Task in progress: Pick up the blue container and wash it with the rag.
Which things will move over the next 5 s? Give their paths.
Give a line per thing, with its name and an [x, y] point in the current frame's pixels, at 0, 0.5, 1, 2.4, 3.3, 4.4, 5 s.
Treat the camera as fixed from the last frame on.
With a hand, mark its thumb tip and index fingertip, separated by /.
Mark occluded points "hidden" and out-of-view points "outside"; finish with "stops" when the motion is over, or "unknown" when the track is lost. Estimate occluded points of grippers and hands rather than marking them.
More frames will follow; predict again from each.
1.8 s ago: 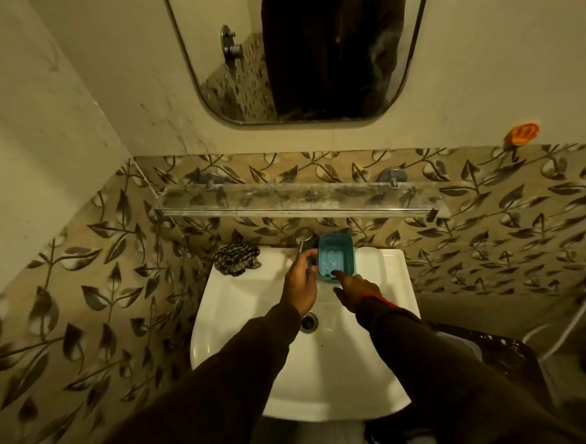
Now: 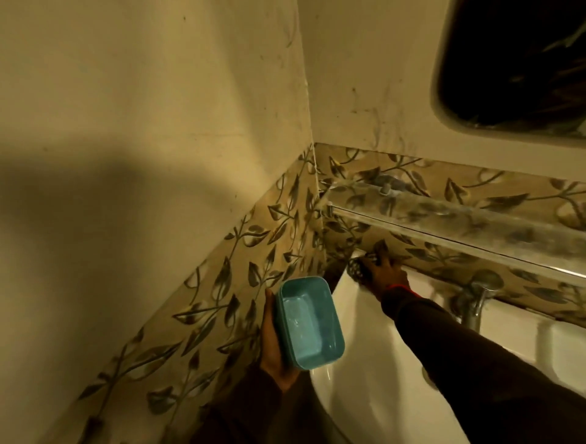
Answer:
blue plastic container: [309, 322] [343, 291] [533, 371] outside outside outside outside
checkered rag: [363, 267] [405, 279] [553, 368] outside outside outside outside
left hand: [274, 295]/[295, 300] [306, 265]/[342, 261] [503, 315]/[561, 336] outside outside outside outside
right hand: [362, 278]/[361, 255] [414, 286]/[417, 262] [534, 366]/[532, 323] outside outside outside outside

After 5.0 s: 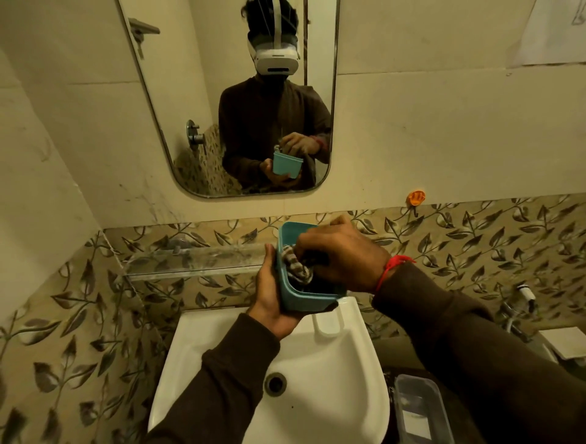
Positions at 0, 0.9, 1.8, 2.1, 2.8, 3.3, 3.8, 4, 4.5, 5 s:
blue plastic container: [306, 270] [307, 269] [297, 274] [290, 273] [277, 264] [289, 267] [284, 272] [285, 269] [287, 277] [289, 269]
checkered rag: [300, 265] [309, 252] [309, 293] [294, 291] [272, 275] [291, 255] [286, 289] [279, 254] [287, 309] [300, 289]
left hand: [274, 244]/[315, 251] [279, 243]/[315, 244] [269, 245]/[301, 254] [260, 244]/[295, 250] [243, 247]/[286, 246] [254, 238]/[291, 240] [249, 248]/[291, 250] [254, 246]/[294, 244] [257, 259]/[298, 260] [252, 244]/[289, 245]
right hand: [304, 267]/[296, 256] [308, 245]/[308, 227] [307, 293]/[296, 264] [296, 290]/[279, 271] [285, 281]/[273, 270] [294, 269]/[283, 230] [287, 287]/[283, 285] [287, 248]/[278, 236] [285, 307]/[269, 301] [288, 280]/[281, 262]

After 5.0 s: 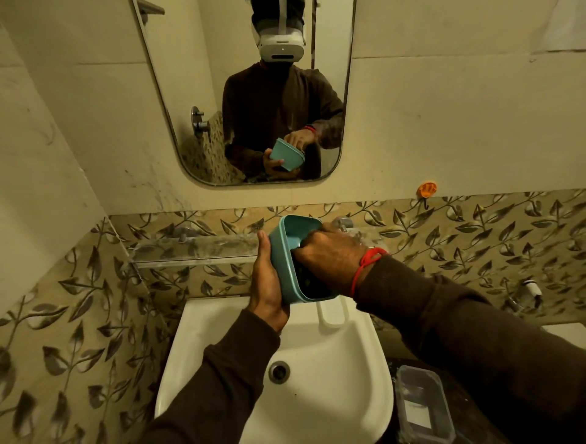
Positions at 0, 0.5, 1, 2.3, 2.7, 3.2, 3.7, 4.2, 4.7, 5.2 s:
blue plastic container: [299, 259] [290, 267] [286, 270] [290, 270] [286, 267] [284, 272] [281, 267] [283, 263] [281, 265] [235, 224]
checkered rag: [309, 279] [293, 274] [293, 237] [303, 295] [295, 268] [277, 246] [272, 268] [278, 253] [287, 280] [301, 216]
left hand: [262, 233]/[298, 234] [253, 242]/[291, 239] [249, 246]/[277, 238] [257, 237]/[287, 240] [245, 243]/[285, 239] [251, 250]/[287, 241] [248, 249]/[287, 245] [252, 234]/[288, 233] [251, 238]/[281, 240] [226, 233]/[196, 208]
right hand: [298, 270]/[291, 252] [287, 262]/[279, 261] [299, 225]/[302, 211] [292, 296]/[287, 277] [297, 252]/[279, 246] [288, 248]/[277, 223] [279, 284]/[259, 249] [285, 274]/[270, 242] [293, 289]/[268, 275] [317, 219]/[299, 206]

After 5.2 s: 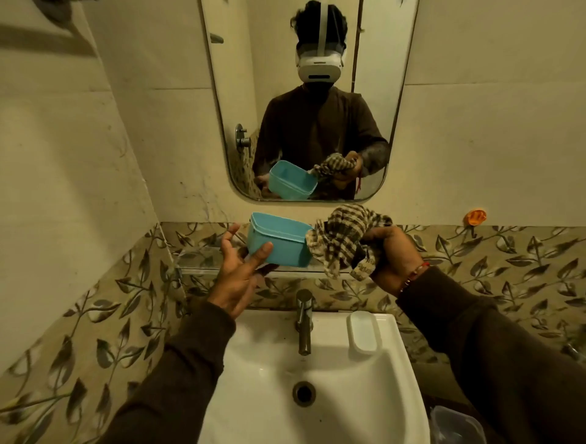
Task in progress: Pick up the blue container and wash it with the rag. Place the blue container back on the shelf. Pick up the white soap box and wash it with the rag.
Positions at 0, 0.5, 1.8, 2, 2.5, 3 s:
blue plastic container: [279, 241] [266, 247] stops
checkered rag: [346, 238] [361, 256] [409, 320] [410, 321] [374, 321] [338, 327]
white soap box: [363, 332] [363, 332] [363, 332] [365, 329] [355, 323] [348, 310]
left hand: [272, 249]/[243, 222] [254, 266]/[249, 230] [361, 333]/[341, 330] [359, 338]/[347, 333] [351, 319]/[368, 322] [335, 299]/[361, 309]
right hand: [363, 242]/[345, 228] [381, 256]/[364, 242] [426, 319]/[405, 305] [425, 321]/[406, 306] [382, 312]/[383, 295] [339, 327]/[341, 299]

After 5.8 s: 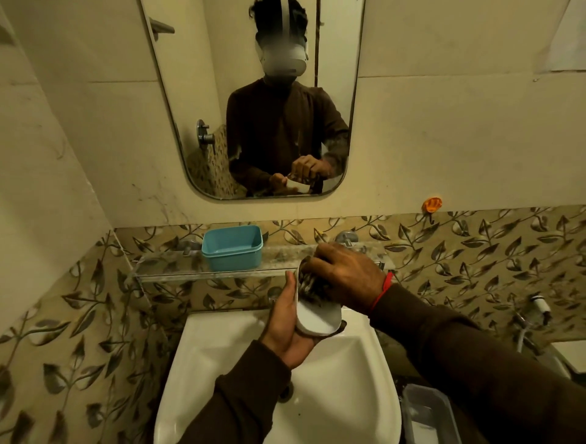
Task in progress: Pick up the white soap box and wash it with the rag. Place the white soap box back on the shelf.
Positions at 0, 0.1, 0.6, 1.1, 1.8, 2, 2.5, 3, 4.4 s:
checkered rag: [315, 286] [313, 282] [309, 319] [326, 281] [343, 235] [336, 238] [355, 270] [318, 338] [323, 315]
white soap box: [319, 309] [318, 306] [298, 286] [292, 284] [306, 242] [304, 245] [311, 246] stops
left hand: [292, 271]/[327, 275] [294, 266]/[323, 263] [277, 265]/[290, 250] [266, 261]/[284, 258] [295, 244]/[290, 234] [298, 240]/[293, 236] [312, 266]/[315, 258] [311, 312]/[317, 316] [311, 327]/[311, 312]
right hand: [324, 284]/[312, 265] [324, 287]/[315, 266] [304, 317]/[296, 303] [337, 260]/[319, 261] [355, 225]/[346, 218] [345, 227]/[338, 219] [365, 258]/[358, 253] [317, 336]/[321, 301] [339, 323]/[333, 311]

